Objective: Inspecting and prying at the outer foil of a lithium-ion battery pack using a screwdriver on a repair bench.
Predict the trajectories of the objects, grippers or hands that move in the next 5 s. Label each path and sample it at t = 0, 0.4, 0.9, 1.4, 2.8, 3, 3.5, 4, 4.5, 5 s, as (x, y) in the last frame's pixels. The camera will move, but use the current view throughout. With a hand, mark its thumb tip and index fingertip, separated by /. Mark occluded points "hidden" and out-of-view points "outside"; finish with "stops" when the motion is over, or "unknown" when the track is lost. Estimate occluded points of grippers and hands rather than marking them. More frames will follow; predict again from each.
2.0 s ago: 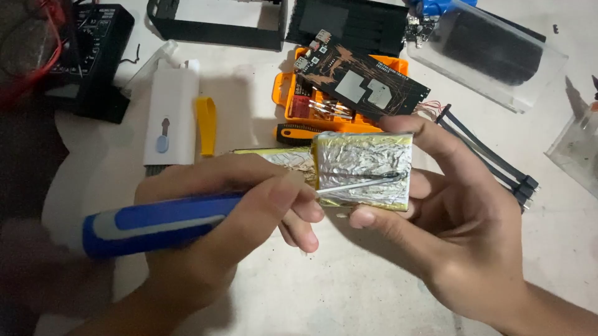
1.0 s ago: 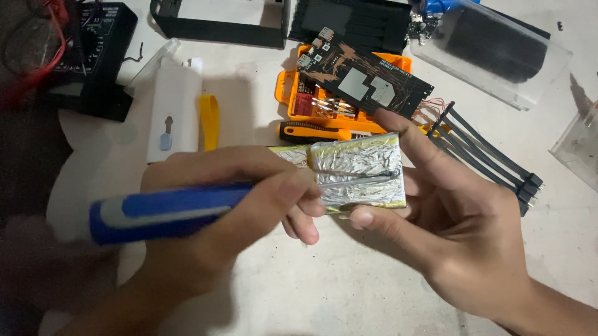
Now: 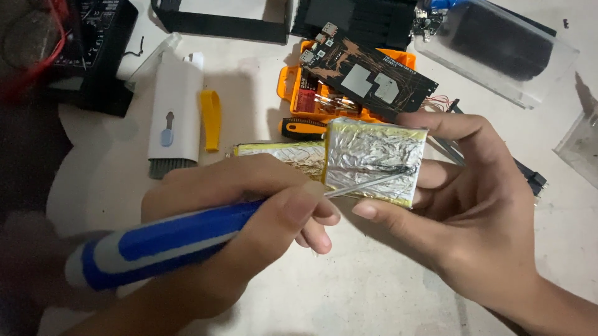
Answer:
blue and grey screwdriver: (234, 222) (227, 217) (230, 220) (242, 228) (240, 211) (242, 206) (212, 223) (231, 235) (226, 232) (231, 232)
left hand: (312, 185)/(330, 219) (307, 181)/(323, 208) (311, 182)/(330, 218) (319, 196)/(336, 219) (312, 172)/(331, 194) (310, 172)/(328, 186) (282, 176)/(307, 204) (301, 191)/(326, 220) (300, 187)/(325, 224) (302, 185)/(327, 218)

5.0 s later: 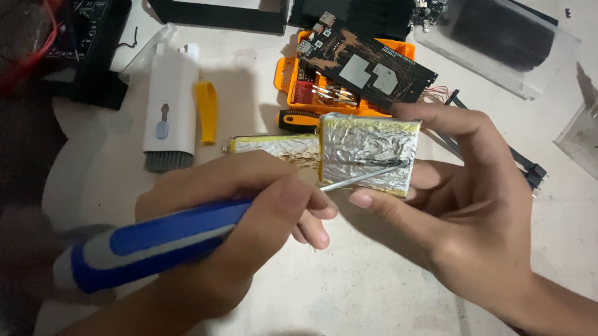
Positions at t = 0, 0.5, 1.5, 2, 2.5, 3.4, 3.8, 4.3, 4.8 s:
blue and grey screwdriver: (224, 222) (215, 206) (227, 224) (234, 215) (233, 210) (243, 223) (247, 234) (210, 231) (227, 236)
left hand: (297, 174)/(323, 208) (290, 162)/(314, 199) (302, 178)/(328, 201) (305, 171)/(328, 197) (303, 168)/(329, 196) (314, 181)/(334, 215) (321, 196)/(346, 212) (287, 193)/(312, 213) (332, 197)/(352, 217)

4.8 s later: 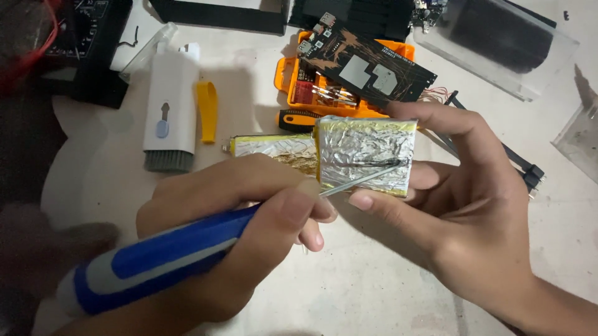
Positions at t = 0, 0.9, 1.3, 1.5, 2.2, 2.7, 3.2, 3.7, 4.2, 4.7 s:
blue and grey screwdriver: (226, 234) (224, 246) (237, 253) (239, 251) (233, 234) (222, 231) (231, 230) (210, 220) (198, 199) (188, 197)
small square foil battery pack: (365, 157) (363, 157) (361, 159) (364, 158) (361, 161) (361, 157) (358, 159) (341, 172) (325, 214) (328, 215)
left hand: (331, 196)/(351, 216) (312, 198)/(330, 231) (321, 196)/(336, 232) (321, 196)/(336, 232) (308, 193)/(332, 216) (300, 186)/(323, 220) (304, 180)/(326, 221) (285, 170)/(312, 195) (271, 147)/(293, 164) (262, 139)/(290, 158)
right hand: (358, 205)/(394, 118) (358, 201)/(386, 114) (357, 203)/(387, 114) (359, 206)/(391, 116) (360, 207)/(386, 118) (357, 203)/(385, 116) (358, 207)/(384, 117) (343, 221)/(353, 131) (343, 226)/(338, 159) (363, 211)/(355, 154)

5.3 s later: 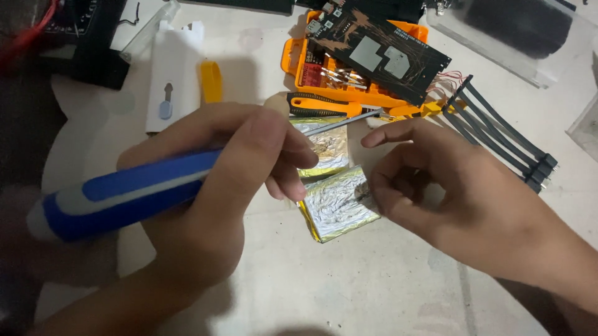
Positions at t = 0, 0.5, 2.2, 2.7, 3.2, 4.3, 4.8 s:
blue and grey screwdriver: (194, 175) (196, 175) (199, 167) (200, 165) (198, 165) (234, 165) (242, 165)
small square foil battery pack: (340, 203) (346, 207) (346, 207) (346, 207) (346, 207) (374, 195) (376, 186)
left hand: (273, 110)/(298, 143) (273, 110)/(301, 141) (263, 110)/(288, 129) (266, 101)/(292, 126) (269, 101)/(291, 128) (321, 127)/(314, 183) (329, 132)/(320, 185)
right hand: (378, 193)/(367, 149) (390, 194)/(372, 167) outside/(597, 126) unknown

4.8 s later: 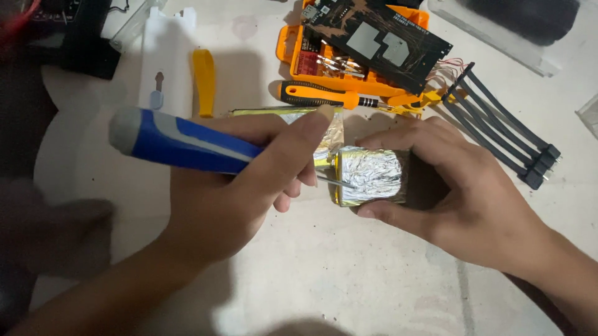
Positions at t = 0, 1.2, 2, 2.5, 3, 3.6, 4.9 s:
blue and grey screwdriver: (231, 155) (247, 171) (246, 178) (243, 184) (256, 206) (258, 199) (276, 209)
left hand: (321, 121)/(312, 176) (333, 141)/(324, 187) (340, 147)/(324, 197) (339, 147)/(322, 202) (348, 170)/(313, 214) (350, 165)/(326, 212) (365, 173)/(324, 213)
right hand: (366, 218)/(371, 147) (359, 218)/(361, 145) (360, 216)/(360, 146) (360, 216)/(362, 147) (358, 219)/(359, 144) stops

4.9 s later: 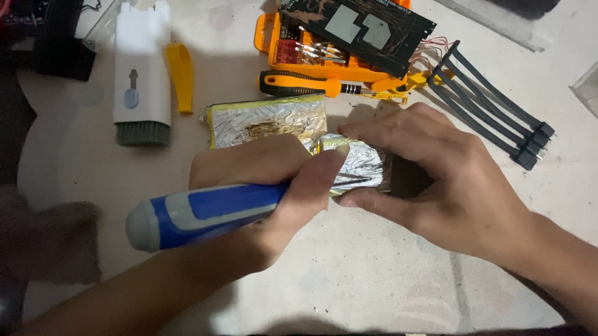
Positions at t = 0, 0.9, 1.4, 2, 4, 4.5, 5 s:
blue and grey screwdriver: (250, 203) (256, 181) (223, 165) (198, 144) (167, 150) stops
small square foil battery pack: (354, 165) (355, 165) (352, 166) (348, 172) (335, 190) stops
left hand: (340, 161)/(302, 204) (323, 168)/(318, 197) (309, 127)/(307, 187) (278, 93)/(275, 175) (241, 95)/(257, 172) (237, 87)/(252, 163) (239, 80)/(252, 164)
right hand: (344, 209)/(340, 131) (347, 207)/(343, 134) (344, 209)/(344, 134) (346, 223)/(345, 134) unknown

